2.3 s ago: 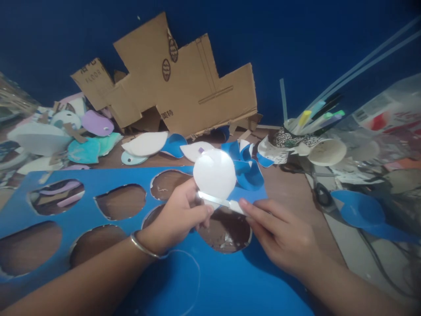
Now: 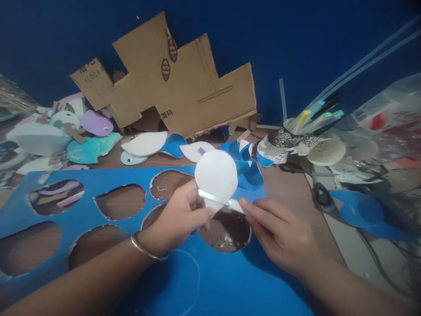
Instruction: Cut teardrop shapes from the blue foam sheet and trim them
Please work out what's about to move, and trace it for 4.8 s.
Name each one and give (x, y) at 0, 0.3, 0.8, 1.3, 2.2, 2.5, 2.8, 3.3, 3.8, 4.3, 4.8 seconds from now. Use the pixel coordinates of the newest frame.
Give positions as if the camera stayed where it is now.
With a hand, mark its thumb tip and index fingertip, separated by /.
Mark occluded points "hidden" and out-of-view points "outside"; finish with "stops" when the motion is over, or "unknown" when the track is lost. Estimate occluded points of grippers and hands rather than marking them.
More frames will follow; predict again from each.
white utility knife: (234, 205) (234, 205) (236, 204) (235, 203) (236, 203) (236, 202) (235, 203) (237, 201) (237, 201) (239, 199) (240, 197)
right hand: (253, 217)/(238, 200) (253, 217)/(239, 201) (254, 216)/(240, 200) (253, 217)/(239, 199) (255, 215)/(241, 198) (254, 216)/(241, 198) (255, 215)/(240, 199) (256, 214)/(242, 196) (255, 214)/(242, 197) (256, 211)/(243, 195) (257, 209)/(244, 193)

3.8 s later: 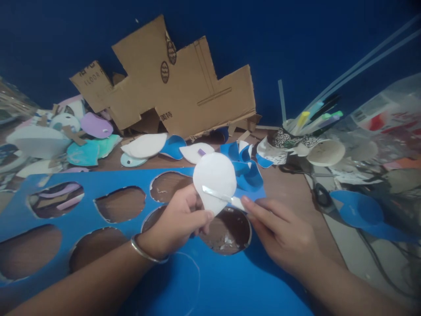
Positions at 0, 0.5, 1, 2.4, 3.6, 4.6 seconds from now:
white utility knife: (237, 203) (239, 201) (240, 199) (244, 195) stops
left hand: (214, 215)/(215, 204) (211, 212)/(212, 202) (209, 212)/(211, 200) (207, 210)/(209, 196) (209, 214)/(215, 200) (211, 217)/(215, 202)
right hand: (255, 215)/(242, 199) (256, 212)/(242, 197) (257, 210)/(244, 195) (261, 207)/(248, 191) stops

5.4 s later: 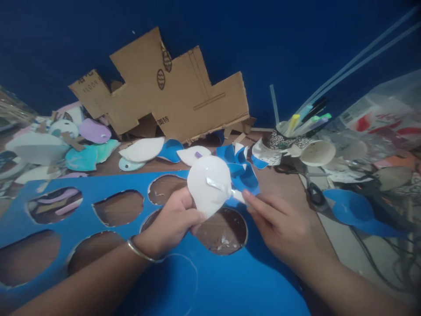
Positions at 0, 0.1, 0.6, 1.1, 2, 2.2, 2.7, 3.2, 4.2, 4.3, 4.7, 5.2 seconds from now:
white utility knife: (238, 196) (238, 195) (239, 195) (240, 194) (240, 194) (240, 194) (241, 193) (242, 192) (242, 190) (243, 190) (253, 177) (233, 207)
left hand: (205, 218)/(210, 209) (205, 219)/(211, 212) (204, 217)/(209, 206) (203, 217)/(209, 203) (205, 220)/(211, 214) (203, 220)/(205, 217) (203, 219)/(208, 208) (204, 219)/(213, 201) (204, 220)/(214, 209) (203, 221)/(213, 209) (204, 220)/(211, 202) (212, 212)/(212, 201)
right hand: (254, 208)/(244, 193) (253, 208)/(244, 193) (255, 207)/(244, 194) (256, 204)/(245, 192) (256, 204)/(244, 192) (257, 204)/(244, 192) (258, 204)/(245, 191) (258, 204)/(245, 189) (259, 201)/(246, 189) (259, 200)/(248, 186) (263, 194)/(257, 175) (248, 216)/(236, 203)

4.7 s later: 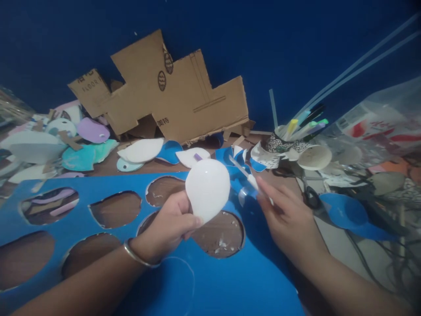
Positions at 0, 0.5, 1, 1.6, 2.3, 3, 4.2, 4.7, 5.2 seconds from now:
white teardrop foam piece: (207, 189) (207, 184) (207, 184) (208, 185) (207, 185) (207, 185) (213, 190) (213, 187) (202, 177)
white utility knife: (252, 180) (232, 210) (230, 212) (230, 212) (230, 212) (231, 210) (233, 210) (233, 209) (236, 205)
left hand: (202, 223)/(209, 205) (210, 215)/(211, 204) (212, 214)/(212, 201) (212, 215)/(214, 199) (213, 215)/(214, 198) (213, 216)/(216, 197) (207, 223)/(223, 199) (217, 222)/(226, 199) (208, 207)/(205, 196)
right hand: (261, 197)/(256, 178) (246, 220)/(235, 206) (245, 220)/(234, 208) (245, 219)/(233, 209) (246, 220)/(233, 209) (247, 218)/(236, 207) (250, 218)/(238, 207) (247, 215)/(236, 204) (251, 213)/(239, 201)

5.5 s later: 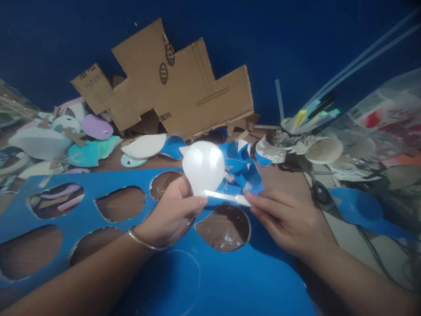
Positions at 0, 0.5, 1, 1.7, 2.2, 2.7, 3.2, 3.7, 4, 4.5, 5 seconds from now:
white teardrop foam piece: (203, 169) (203, 169) (210, 173) (212, 174) (212, 175) (214, 176) (213, 175) (206, 172) (209, 178) (229, 196) (232, 201)
white utility knife: (242, 200) (242, 199) (238, 203) (237, 202) (238, 202) (237, 202) (239, 203) (243, 196) (244, 193) (278, 181) (277, 179)
left hand: (210, 201)/(206, 188) (211, 202)/(210, 185) (219, 206)/(219, 188) (220, 207)/(223, 186) (220, 208)/(223, 187) (223, 209)/(227, 191) (221, 209)/(223, 188) (211, 205)/(213, 197) (217, 209)/(220, 191) (218, 230)/(228, 215) unknown
right hand: (257, 206)/(244, 196) (256, 206)/(245, 195) (254, 210)/(242, 198) (253, 211)/(242, 198) (254, 210)/(242, 198) (252, 209)/(242, 196) (254, 211)/(243, 198) (258, 206)/(247, 192) (256, 202)/(247, 188) (256, 191)/(252, 190) (254, 195)/(255, 196)

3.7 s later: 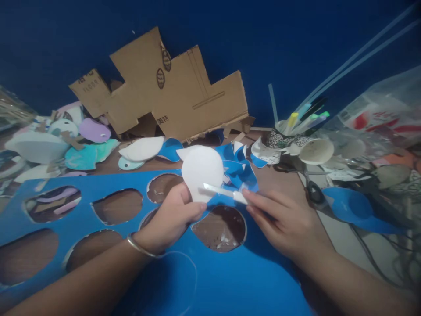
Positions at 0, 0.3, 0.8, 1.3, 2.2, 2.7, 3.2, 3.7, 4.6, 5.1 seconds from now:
white teardrop foam piece: (203, 174) (205, 179) (225, 197) (229, 202) (211, 194) (194, 187) (193, 192) (191, 194) (195, 198) (193, 197)
white utility knife: (239, 197) (239, 194) (272, 182) (271, 180) (258, 185) (240, 205) (237, 211) (236, 215) (234, 221) (234, 220)
left hand: (208, 206)/(209, 198) (213, 210)/(216, 193) (215, 230)/(225, 216) unknown
right hand: (253, 206)/(242, 193) (252, 202)/(242, 188) (251, 192)/(248, 191) (249, 196)/(251, 197) (254, 198)/(245, 207) (252, 210)/(243, 210) (249, 217)/(240, 215) (250, 222)/(239, 217) (249, 229)/(238, 221) (249, 227)/(239, 220)

